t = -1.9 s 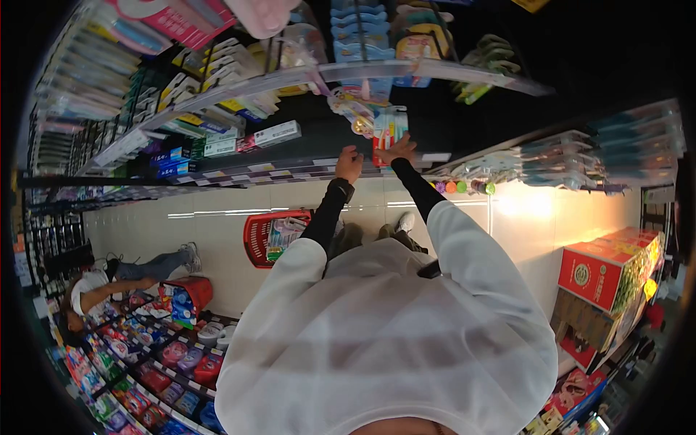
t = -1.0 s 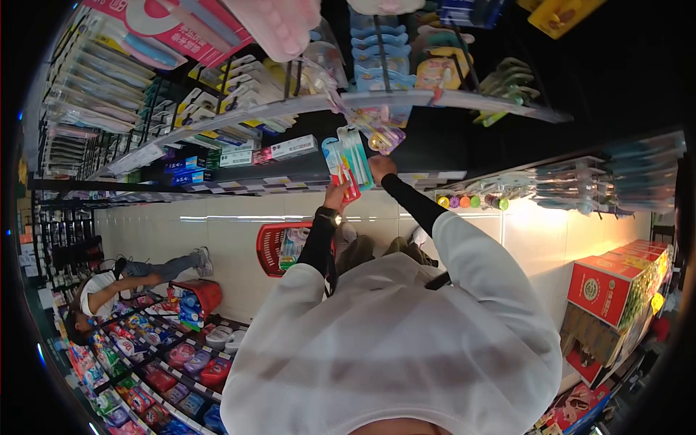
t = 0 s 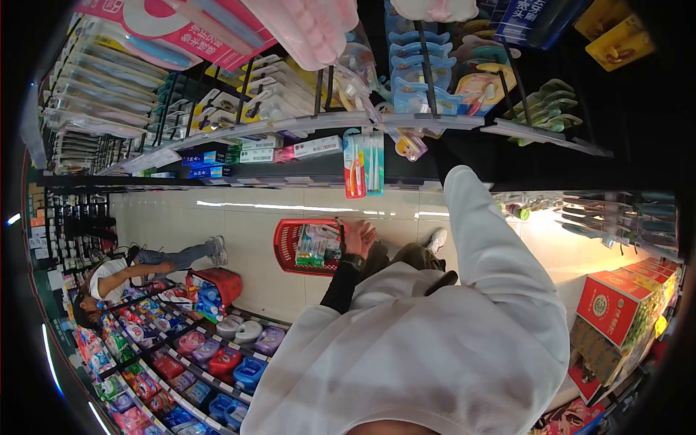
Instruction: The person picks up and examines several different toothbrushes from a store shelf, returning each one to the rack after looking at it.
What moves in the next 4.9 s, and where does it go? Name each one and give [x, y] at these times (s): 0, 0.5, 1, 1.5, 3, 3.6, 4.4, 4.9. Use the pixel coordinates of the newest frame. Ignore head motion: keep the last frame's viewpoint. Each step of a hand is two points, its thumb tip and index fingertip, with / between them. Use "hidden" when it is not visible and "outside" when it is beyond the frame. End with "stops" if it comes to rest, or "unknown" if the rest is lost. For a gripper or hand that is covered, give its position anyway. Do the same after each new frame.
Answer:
purple cartoon children's toothbrush pack: [406, 139] [406, 139] [394, 127] [403, 136] [374, 179] [348, 138] [343, 118] [343, 118]
left hand: [361, 225]/[365, 224] [375, 224]/[381, 222] [372, 234]/[377, 230] [345, 244]/[351, 238] [359, 185]/[363, 173] [318, 121]/[323, 113] [318, 218]/[317, 208] [352, 277]/[346, 271]
right hand: [427, 134]/[439, 127] [444, 171]/[456, 165] [397, 156]/[411, 139] [401, 156]/[427, 130] [400, 177]/[397, 171] [374, 131]/[374, 123] [423, 175]/[423, 169] [456, 193]/[455, 189]

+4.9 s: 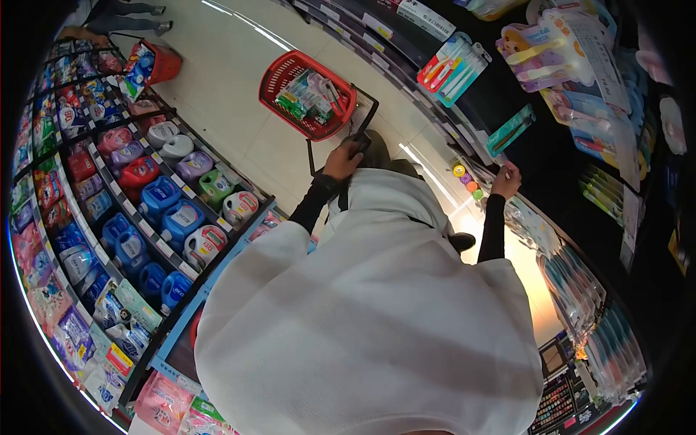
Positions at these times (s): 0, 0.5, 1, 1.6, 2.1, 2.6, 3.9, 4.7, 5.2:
teal pack with brown toothbrush: [510, 130] [510, 130] [510, 130] [510, 130] [510, 130] [510, 130] [471, 124] [412, 93] [389, 91]
red shopping basket with goods: [308, 96] [301, 93] [294, 86] [291, 80] [315, 88] [301, 78] [279, 71] stops
left hand: [361, 156]/[356, 146] [365, 147]/[360, 143] [369, 122]/[356, 134] [346, 120]/[339, 126] [348, 123]/[333, 130] [333, 121]/[319, 126] [422, 86]/[430, 89] [400, 91]/[409, 91] [371, 92]/[378, 90]
right hand: [505, 167]/[506, 164] [503, 173]/[503, 168] [494, 155]/[502, 158] [500, 158]/[507, 162] [501, 160]/[508, 159] [498, 152]/[508, 155] [449, 137]/[452, 132] [460, 90]/[458, 82] [424, 73]/[423, 72]

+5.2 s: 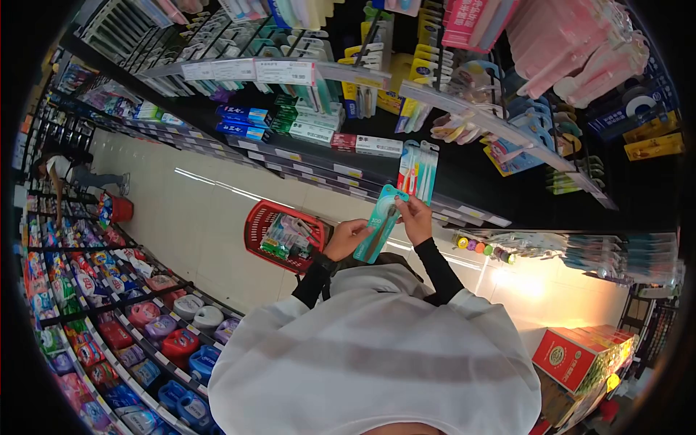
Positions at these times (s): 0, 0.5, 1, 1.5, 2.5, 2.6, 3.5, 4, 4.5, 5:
teal pack with brown toothbrush: [381, 224] [421, 223] [388, 214] [325, 187] [260, 126] [257, 120] [274, 100] hidden hidden hidden
red shopping basket with goods: [284, 236] [287, 234] [261, 224] [237, 212] stops
left hand: [371, 233]/[373, 228] [327, 268]/[316, 258] [301, 254]/[290, 245] [262, 224]/[257, 221] [241, 97]/[248, 96] [237, 90]/[244, 88] [249, 64]/[250, 58] [257, 138]/[259, 129] [298, 195]/[305, 195] [301, 189]/[309, 189]
right hand: [399, 202]/[397, 201] [453, 205]/[450, 210] [422, 194]/[418, 193] [337, 164]/[338, 165] [257, 96]/[262, 91] [252, 92]/[257, 87] [270, 74]/[271, 63] [343, 179]/[343, 173] [424, 202]/[433, 209] [431, 202]/[438, 202]

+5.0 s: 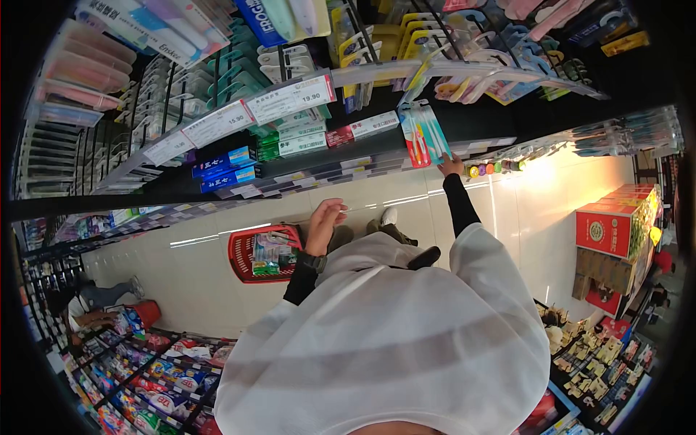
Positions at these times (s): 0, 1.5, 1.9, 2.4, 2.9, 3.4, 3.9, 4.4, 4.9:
red and blue toothbrush twin pack: [413, 136] [413, 136] [413, 136] [413, 136] [413, 136] [413, 136] [413, 136] [418, 136] [412, 165]
teal and white toothbrush twin pack: [433, 132] [331, 192] [292, 211] [224, 181] [211, 156] [214, 142] stops
left hand: [336, 207]/[342, 202] [320, 202]/[326, 193] [276, 206]/[284, 199] [196, 163]/[202, 158] [173, 134]/[172, 124] [181, 133]/[173, 124] [245, 187]/[246, 181] [360, 207]/[365, 202] [370, 205]/[374, 199]
right hand: [442, 153]/[447, 150] [347, 172]/[343, 164] [287, 179]/[286, 176] [212, 155]/[212, 150] [193, 136]/[191, 125] [208, 141]/[208, 124] [407, 166]/[413, 158] [411, 146]/[417, 154] [412, 179]/[411, 176]

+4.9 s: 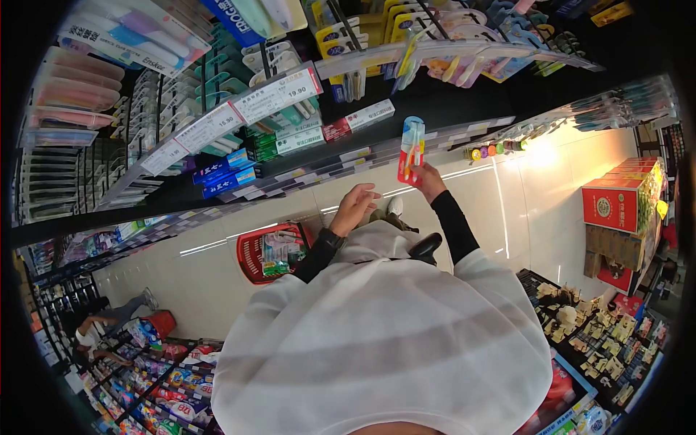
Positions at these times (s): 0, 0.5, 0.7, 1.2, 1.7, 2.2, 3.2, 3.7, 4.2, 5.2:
red and blue toothbrush twin pack: [411, 151] [365, 164] [370, 170] [339, 195] [338, 192] [331, 183] [314, 227] [313, 233] [266, 253] [169, 255]
red shopping basket with goods: [273, 253] [273, 253] [273, 253] [273, 253] [273, 253] [273, 253] [273, 254] [261, 259] [228, 268] [183, 274]
left hand: [371, 195]/[375, 188] [355, 174]/[363, 170] [359, 180]/[366, 177] [333, 205]/[338, 203] [333, 204]/[338, 197] [319, 204]/[325, 197] [305, 259]/[301, 262] [290, 260]/[292, 270] [248, 268]/[254, 273] [191, 272]/[194, 275]
right hand: [412, 166]/[411, 163] [385, 170]/[382, 171] [383, 157]/[377, 161] [383, 117]/[380, 97] [380, 129]/[383, 108] [338, 176]/[334, 171] [318, 216]/[316, 220] [313, 229]/[314, 223] [266, 251]/[263, 242] [171, 248]/[174, 248]

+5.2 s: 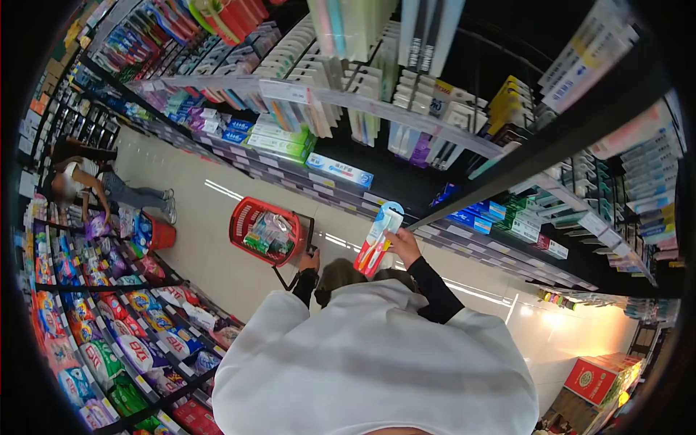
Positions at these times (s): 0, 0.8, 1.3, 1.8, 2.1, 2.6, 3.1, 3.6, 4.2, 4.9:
red and blue toothbrush twin pack: [380, 238] [287, 211] [280, 221] [261, 219] [231, 199] [195, 169] [199, 145] [174, 136] [166, 117] [172, 104]
red shopping basket with goods: [266, 232] [228, 214] [214, 211] [203, 206] [187, 191] [177, 177] [178, 175] [137, 152] stops
left hand: [318, 251]/[310, 254] [267, 254]/[263, 249] [248, 234]/[245, 239] [228, 217]/[228, 227] [209, 201]/[210, 210] [198, 181]/[199, 189] [200, 192]/[201, 193] [169, 118]/[177, 116] [164, 97]/[170, 95] [168, 86]/[172, 80]
right hand: [387, 233]/[382, 233] [296, 206]/[296, 206] [293, 213]/[292, 212] [269, 208]/[268, 207] [234, 187]/[234, 189] [199, 164]/[200, 164] [202, 141]/[204, 139] [179, 133]/[181, 130] [171, 108]/[176, 104] [182, 87]/[184, 84]

